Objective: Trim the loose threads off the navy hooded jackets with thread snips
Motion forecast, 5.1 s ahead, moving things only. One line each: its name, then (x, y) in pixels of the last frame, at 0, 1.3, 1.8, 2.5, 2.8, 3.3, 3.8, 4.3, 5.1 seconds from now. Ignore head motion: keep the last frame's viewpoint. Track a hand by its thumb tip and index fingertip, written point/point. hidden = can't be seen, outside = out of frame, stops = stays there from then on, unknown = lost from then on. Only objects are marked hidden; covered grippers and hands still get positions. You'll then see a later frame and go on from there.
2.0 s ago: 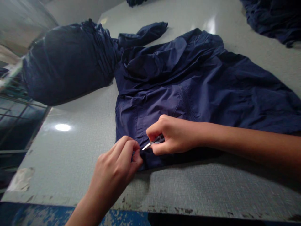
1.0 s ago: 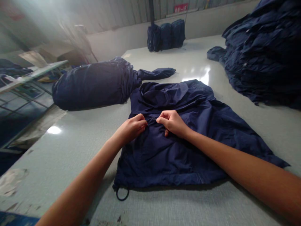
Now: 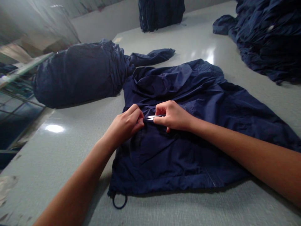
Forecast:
navy hooded jacket: (188, 138) (175, 127) (182, 128) (196, 126) (198, 126) (202, 125) (201, 122) (195, 127) (197, 126)
metal thread snips: (156, 117) (288, 30) outside outside outside outside outside outside outside
left hand: (142, 119)/(141, 120) (149, 122)/(144, 122) (223, 182)/(253, 174) (292, 192)/(294, 186) (298, 181)/outside (300, 174)/outside (291, 162)/(291, 167) (296, 159)/(297, 164) outside/(300, 162)
right hand: (153, 120)/(157, 121) (291, 31)/(288, 45) outside/(297, 83) outside outside outside outside outside outside

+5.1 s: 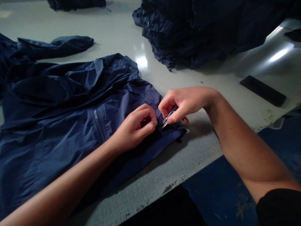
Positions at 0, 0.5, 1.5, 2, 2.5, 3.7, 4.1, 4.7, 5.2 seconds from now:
navy hooded jacket: (87, 122) (84, 125) (99, 117) (98, 116) (96, 118) (105, 161) (106, 149) (97, 155) (94, 159)
metal thread snips: (169, 117) (173, 115) (173, 118) (167, 117) (165, 119) (102, 119) (82, 35) (107, 75) (81, 106)
left hand: (157, 123)/(156, 127) (147, 118)/(142, 131) (152, 132)/(155, 135) (150, 129)/(154, 131) (150, 129)/(154, 131) (51, 218)/(59, 188) (22, 220)/(12, 195) outside/(5, 155) (50, 176)/(58, 156)
right hand: (169, 126)/(171, 123) (174, 123)/(177, 119) (175, 126)/(177, 123) (169, 126)/(171, 123) (168, 125)/(170, 124) (76, 132)/(104, 130) (90, 45)/(89, 53) (96, 75)/(105, 84) (64, 113)/(82, 122)

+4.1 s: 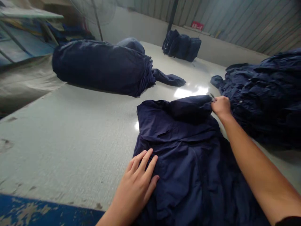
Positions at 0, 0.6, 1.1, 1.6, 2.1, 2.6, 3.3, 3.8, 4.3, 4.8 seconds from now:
navy hooded jacket: (193, 163) (189, 161) (194, 165) (195, 171) (191, 159) (188, 150) (183, 147) stops
metal thread snips: (213, 98) (213, 120) (210, 136) (199, 142) (204, 140) (202, 146) (197, 149) (198, 152) stops
left hand: (155, 175)/(158, 158) (162, 135)/(170, 138) (181, 163)/(182, 153) (183, 164)/(184, 153) (189, 153)/(189, 145) (190, 151)/(189, 147) (187, 149)/(187, 152) stops
right hand: (212, 102)/(208, 105) (206, 117)/(205, 122) (201, 135)/(201, 143) (193, 145)/(194, 146) (197, 143)/(196, 140) (192, 146)/(193, 146) (194, 151)/(196, 154) (195, 153)/(199, 159) (194, 153)/(195, 157) (194, 153)/(195, 157)

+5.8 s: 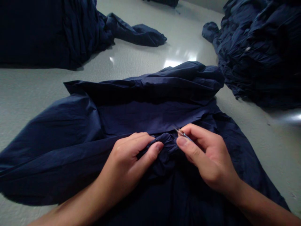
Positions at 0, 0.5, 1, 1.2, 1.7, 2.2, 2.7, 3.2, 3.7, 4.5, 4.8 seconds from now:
navy hooded jacket: (155, 144) (162, 152) (164, 156) (164, 155) (164, 154) (162, 150) (164, 150) (160, 147) stops
metal thread snips: (184, 135) (204, 136) (207, 135) (201, 134) (214, 132) (211, 138) (202, 138) (191, 157) (177, 160) stops
left hand: (160, 144)/(157, 155) (155, 136)/(140, 160) (160, 140)/(151, 157) (162, 141)/(159, 153) (169, 165)/(172, 144) (174, 169)/(174, 146) (172, 161)/(166, 165) (164, 153)/(158, 172) (165, 157)/(159, 172) (168, 158)/(159, 171) (170, 157)/(158, 170)
right hand: (175, 137)/(178, 149) (175, 143)/(202, 152) (178, 152)/(202, 153) (172, 155)/(199, 153) (181, 151)/(204, 151) (175, 159)/(202, 160) (177, 158)/(199, 160) (177, 158)/(191, 171) (169, 166)/(181, 178) (168, 167)/(178, 180) (167, 164)/(173, 174)

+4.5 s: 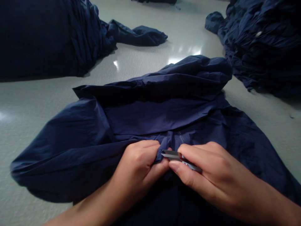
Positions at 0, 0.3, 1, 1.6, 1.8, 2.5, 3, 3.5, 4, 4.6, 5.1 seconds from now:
navy hooded jacket: (165, 143) (165, 144) (165, 142) (169, 148) (171, 162) hidden outside (178, 208) (165, 179) outside outside
metal thread snips: (181, 158) (180, 156) (174, 153) (194, 132) (209, 136) hidden hidden (147, 197) (139, 143) hidden outside
left hand: (173, 156)/(165, 170) (175, 155)/(163, 168) (173, 154)/(163, 167) (172, 147)/(165, 149) (163, 135)/(158, 142) unknown
right hand: (172, 165)/(184, 178) (172, 162)/(179, 172) (170, 162)/(176, 172) (175, 143)/(185, 150) (178, 153)/(202, 152) unknown

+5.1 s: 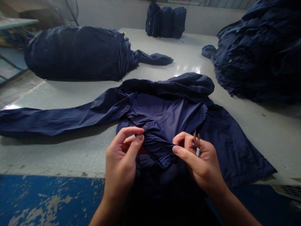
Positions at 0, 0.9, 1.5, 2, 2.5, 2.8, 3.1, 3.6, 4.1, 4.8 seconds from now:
metal thread snips: (197, 144) (207, 136) (210, 141) (219, 142) (191, 154) (190, 154) (195, 151) (217, 148) (242, 167) (224, 158)
left hand: (143, 134)/(142, 131) (152, 137)/(150, 128) (167, 148)/(173, 136) (173, 149)/(173, 149) (171, 152)/(174, 150) (170, 152)/(174, 150) (170, 153)/(172, 150) (164, 141)/(158, 124) (173, 146)/(175, 143) (183, 154)/(181, 151)
right hand: (174, 147)/(191, 159) (184, 138)/(199, 150) (184, 143)/(198, 155) (215, 142)/(210, 152) (184, 161)/(184, 158) (184, 161)/(184, 160) (186, 157)/(186, 156) (189, 149)/(210, 160) (218, 146)/(219, 165) (207, 154)/(219, 164)

